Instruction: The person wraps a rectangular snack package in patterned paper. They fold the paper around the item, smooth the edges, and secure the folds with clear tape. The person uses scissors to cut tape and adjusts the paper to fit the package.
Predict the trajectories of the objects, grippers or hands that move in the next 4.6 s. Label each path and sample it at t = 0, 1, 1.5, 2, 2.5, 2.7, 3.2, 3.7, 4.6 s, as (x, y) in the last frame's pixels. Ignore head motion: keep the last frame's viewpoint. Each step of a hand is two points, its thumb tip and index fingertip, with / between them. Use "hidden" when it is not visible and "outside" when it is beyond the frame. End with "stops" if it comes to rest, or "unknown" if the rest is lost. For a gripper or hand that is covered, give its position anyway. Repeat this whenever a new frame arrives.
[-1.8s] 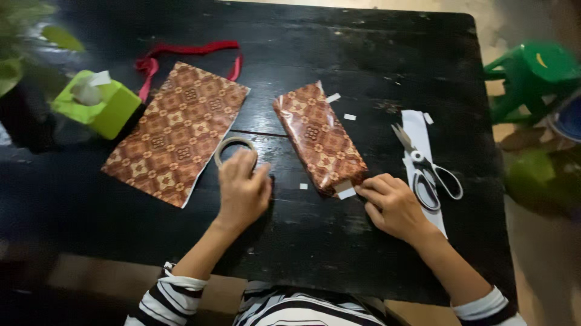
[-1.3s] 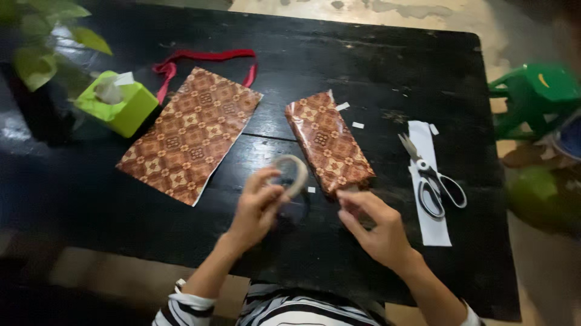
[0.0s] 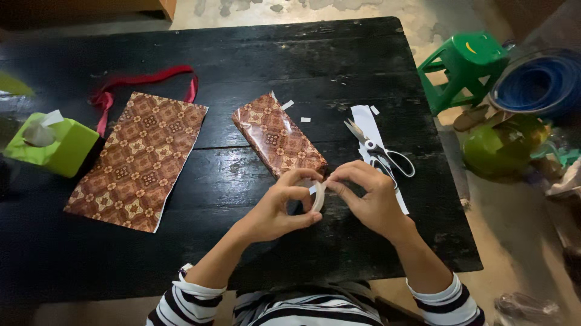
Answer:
roll of tape: (314, 197) (296, 189) (288, 189) (286, 190) (267, 187) (239, 192) (225, 201) stops
black and white scissors: (374, 149) (379, 179) (350, 197) (348, 196) (362, 182) (384, 159) (377, 160) stops
small cut piece of tape: hidden hidden hidden (306, 167) (266, 178) (255, 181) (303, 215) (315, 208) (314, 190)
left hand: (319, 221)/(302, 218) (311, 203)/(300, 181) (303, 200)/(289, 171) (300, 204)/(289, 171) (280, 200)/(273, 168) (250, 205)/(247, 177) (293, 229)/(291, 196) (302, 220)/(300, 188) (298, 234)/(307, 208)
right hand: (330, 187)/(331, 179) (394, 214)/(396, 197) (370, 238)/(372, 213) (371, 235)/(375, 216) (386, 213)/(390, 203) (397, 188)/(414, 179) (338, 211)/(335, 202) (323, 211)/(325, 208) (316, 189)/(320, 191)

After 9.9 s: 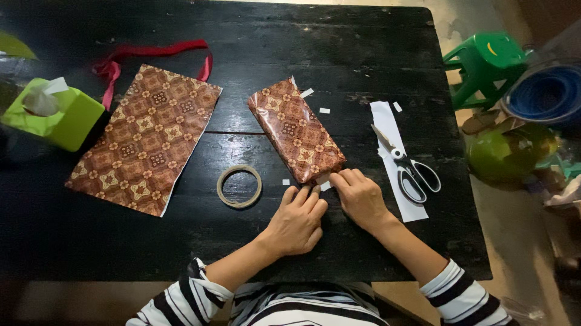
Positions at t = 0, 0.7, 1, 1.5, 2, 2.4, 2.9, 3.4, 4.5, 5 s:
right hand: (338, 185)/(334, 178) (335, 190)/(317, 184) (334, 192)/(320, 185) (335, 187)/(319, 180) (337, 188)/(320, 180) (334, 187)/(319, 179) (329, 187)/(323, 183) (329, 188)/(318, 183) (328, 181)/(337, 183) (322, 183)/(333, 181)

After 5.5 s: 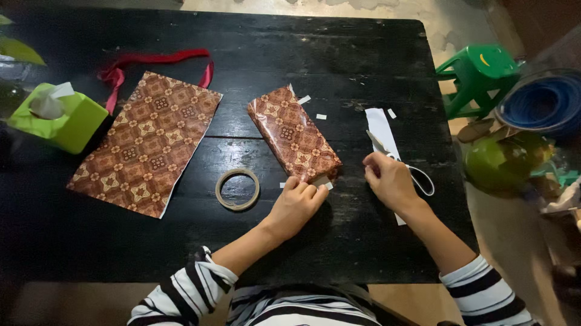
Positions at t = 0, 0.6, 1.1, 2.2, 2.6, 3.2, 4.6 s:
left hand: (316, 200)/(322, 192) (305, 202)/(310, 189) (313, 198)/(323, 185) (316, 197)/(326, 184) (317, 197)/(326, 183) (316, 195)/(311, 182) (315, 176)/(312, 172)
right hand: (366, 169)/(366, 164) (346, 185)/(337, 172) (338, 184)/(336, 174) (336, 190)/(333, 181) (339, 190)/(334, 182) (337, 182)/(333, 171) (321, 173)/(329, 164)

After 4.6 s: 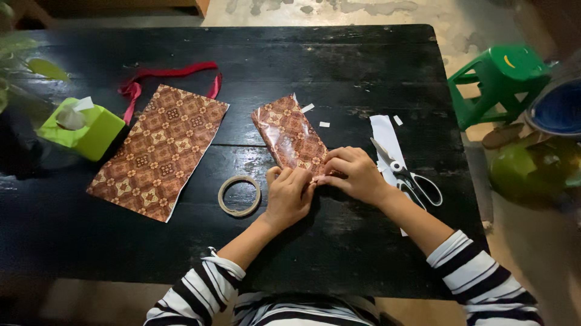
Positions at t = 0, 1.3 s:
package wrapped in patterned paper: (290, 139) (299, 127)
left hand: (314, 184)/(310, 181) (286, 128)/(297, 128)
right hand: (320, 182)/(329, 173) (343, 125)/(324, 123)

